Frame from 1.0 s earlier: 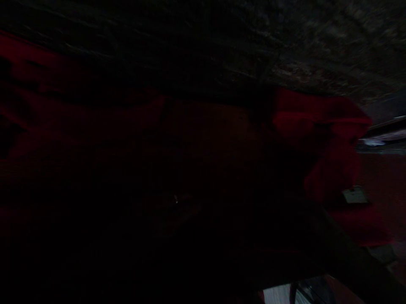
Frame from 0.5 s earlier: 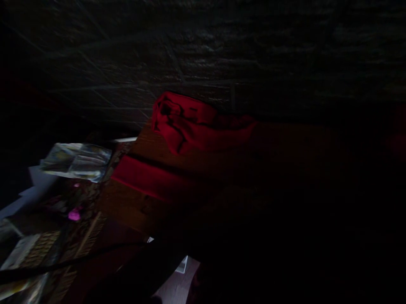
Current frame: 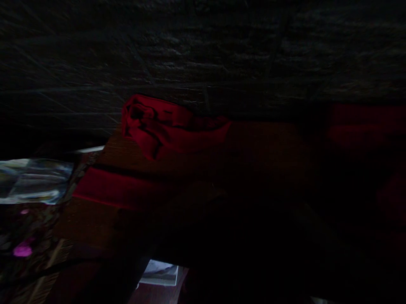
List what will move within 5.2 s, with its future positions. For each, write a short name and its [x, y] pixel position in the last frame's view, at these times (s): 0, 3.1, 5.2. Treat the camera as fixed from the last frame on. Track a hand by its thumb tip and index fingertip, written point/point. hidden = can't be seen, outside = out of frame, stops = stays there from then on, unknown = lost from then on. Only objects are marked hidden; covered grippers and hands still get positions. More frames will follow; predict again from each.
long red cloth strip: [232, 211] [221, 207] [230, 206]
left hand: [225, 205]/[226, 193] [189, 192]/[199, 188] [197, 193]/[206, 192]

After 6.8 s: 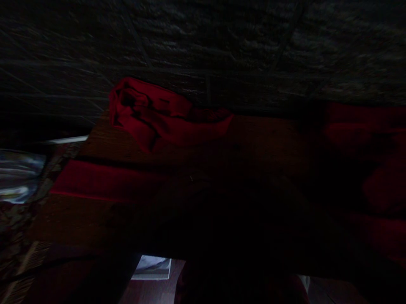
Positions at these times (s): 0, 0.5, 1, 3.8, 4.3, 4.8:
long red cloth strip: [232, 203] [238, 205] [247, 206] [201, 195] [192, 192] [194, 191]
left hand: [202, 189]/[211, 188] [201, 190]/[210, 185] [216, 184]/[214, 177] [131, 178]/[138, 174] [131, 175]/[129, 168] [116, 210]/[112, 176]
right hand: [244, 189]/[245, 180] [297, 209]/[281, 204] [317, 208]/[293, 199] [194, 184]/[196, 173] [189, 185]/[191, 175] [176, 174]/[182, 167]

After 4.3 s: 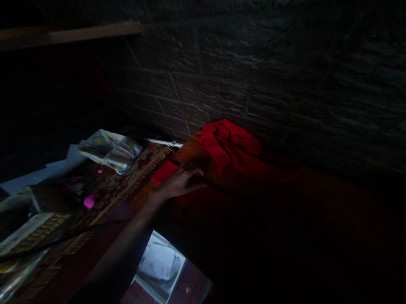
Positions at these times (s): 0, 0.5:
left hand: [206, 186]/[204, 179] [189, 210]/[197, 182]
right hand: [252, 216]/[254, 206] [245, 201]/[247, 195]

